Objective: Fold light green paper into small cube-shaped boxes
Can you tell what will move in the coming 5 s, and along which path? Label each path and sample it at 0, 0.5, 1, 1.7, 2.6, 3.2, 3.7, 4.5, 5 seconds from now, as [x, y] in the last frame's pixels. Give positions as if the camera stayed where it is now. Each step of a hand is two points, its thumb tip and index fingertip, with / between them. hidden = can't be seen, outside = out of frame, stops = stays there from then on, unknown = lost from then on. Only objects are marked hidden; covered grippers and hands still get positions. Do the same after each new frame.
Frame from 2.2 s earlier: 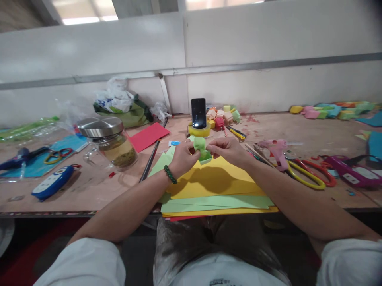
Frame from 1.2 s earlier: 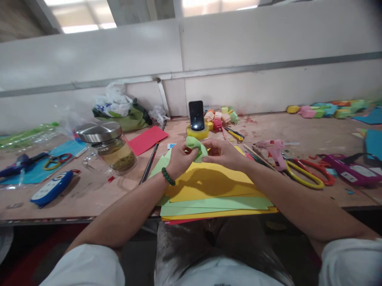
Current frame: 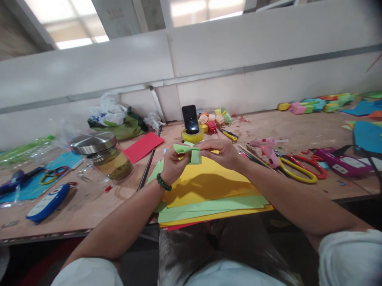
small light green paper box: [190, 152] [195, 159] [199, 163] [199, 162] [201, 166] [199, 162] [198, 164] [200, 166] [200, 166]
left hand: [194, 151]/[192, 152] [196, 159]/[196, 164] [197, 163]/[198, 168] [198, 163]/[198, 168] [196, 164]/[199, 167] [190, 142]/[204, 145] [194, 144]/[201, 145] [197, 146]/[209, 152] [197, 146]/[213, 157]
right hand: [200, 152]/[197, 153] [201, 161]/[199, 159] [202, 159]/[201, 163] [202, 160]/[203, 163] [197, 162]/[199, 162] [199, 156]/[199, 158] [202, 159]/[196, 160] [203, 159]/[202, 163] [204, 160]/[204, 166]

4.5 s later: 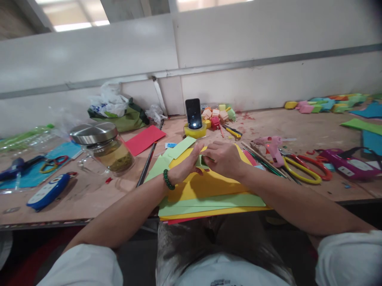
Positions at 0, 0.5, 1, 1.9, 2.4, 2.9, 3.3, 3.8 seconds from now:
left hand: [201, 141]/[212, 148] [201, 141]/[216, 153] [203, 142]/[216, 156] [211, 160]/[205, 141] [208, 168]/[212, 156] [207, 168]/[210, 153] [205, 156]/[202, 140] [209, 159]/[207, 139]
right hand: [206, 155]/[204, 159] [207, 156]/[207, 162] [210, 156]/[206, 158] [213, 152]/[201, 151] [210, 153]/[205, 156] [207, 157]/[200, 158] [210, 154]/[199, 152] [208, 154]/[201, 155]

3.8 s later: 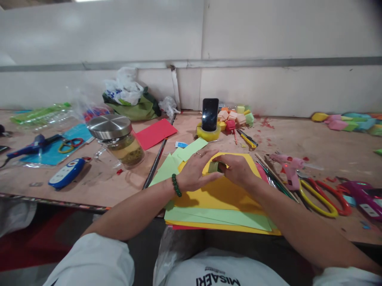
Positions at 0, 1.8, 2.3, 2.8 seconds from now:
small light green paper box: [216, 168] hidden hidden [230, 173]
left hand: [223, 175]/[223, 151] [167, 219]/[174, 206] unknown

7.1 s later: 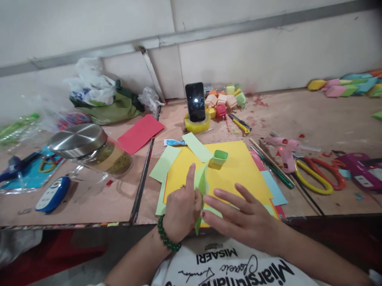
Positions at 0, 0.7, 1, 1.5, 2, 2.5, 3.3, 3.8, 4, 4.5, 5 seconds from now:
light green square paper sheet: [201, 191] [209, 186] [211, 186] [211, 186] [214, 183] [213, 194] [212, 196] [214, 192] [215, 184] [213, 181] [209, 189]
left hand: [193, 192]/[191, 166] [201, 220]/[214, 199] [195, 192]/[194, 198] [206, 190]/[198, 180] [209, 183]/[208, 185] [215, 184]/[213, 189] [211, 181]/[203, 192] [204, 191]/[213, 190] [203, 198]/[213, 195] [201, 203]/[216, 192] [204, 185]/[203, 181]
right hand: [217, 214]/[204, 213] [229, 195]/[221, 199] [229, 190]/[229, 195] [228, 185]/[231, 192] [228, 185]/[231, 187] [223, 192]/[221, 187] [222, 192]/[220, 188] [225, 188]/[217, 183] [227, 184]/[220, 177] [226, 182]/[222, 174] [222, 186]/[220, 178]

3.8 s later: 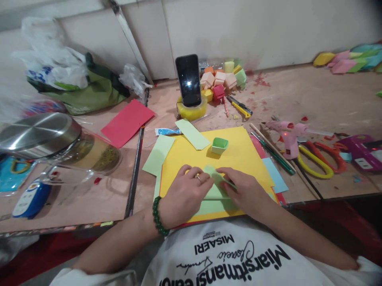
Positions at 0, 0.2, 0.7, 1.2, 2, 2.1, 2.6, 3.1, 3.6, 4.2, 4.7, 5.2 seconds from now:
light green square paper sheet: [214, 185] [214, 177] [212, 173] [209, 182] [207, 184] [207, 183] [210, 179] [209, 177] stops
left hand: [203, 184]/[213, 182] [202, 192]/[213, 188] [200, 196]/[215, 184] [202, 178]/[201, 173] [200, 173]/[195, 184] [199, 173]/[198, 178] [203, 193]/[209, 186] [207, 200]/[213, 185] [208, 202]/[213, 183] [207, 203]/[213, 182] [213, 210]/[212, 183] [227, 234]/[211, 182]
right hand: [225, 179]/[216, 173] [227, 175]/[220, 167] [226, 172]/[221, 164] [223, 178]/[219, 169] [221, 176]/[215, 168] [220, 176]/[215, 168] [219, 175]/[212, 167] [220, 175]/[213, 164] [220, 174]/[213, 163] [219, 174]/[213, 160] [220, 176]/[212, 175] [219, 195]/[210, 197]

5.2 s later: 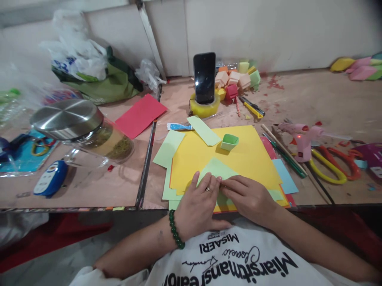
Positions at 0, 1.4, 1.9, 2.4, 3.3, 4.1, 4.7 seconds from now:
light green square paper sheet: [217, 170] [218, 177] [213, 176] [216, 174] [218, 185] [220, 174] [221, 171]
left hand: [234, 228]/[221, 177] [199, 208]/[191, 192] [205, 182]/[207, 167] [208, 180]/[204, 173] [216, 172]/[208, 183] [208, 180]/[219, 172] [210, 183]/[217, 173]
right hand: [230, 189]/[219, 191] [261, 187]/[247, 186] [224, 175]/[221, 167] [219, 176]/[224, 160] [224, 172]/[222, 162] [227, 165]/[222, 156] [220, 192]/[215, 194]

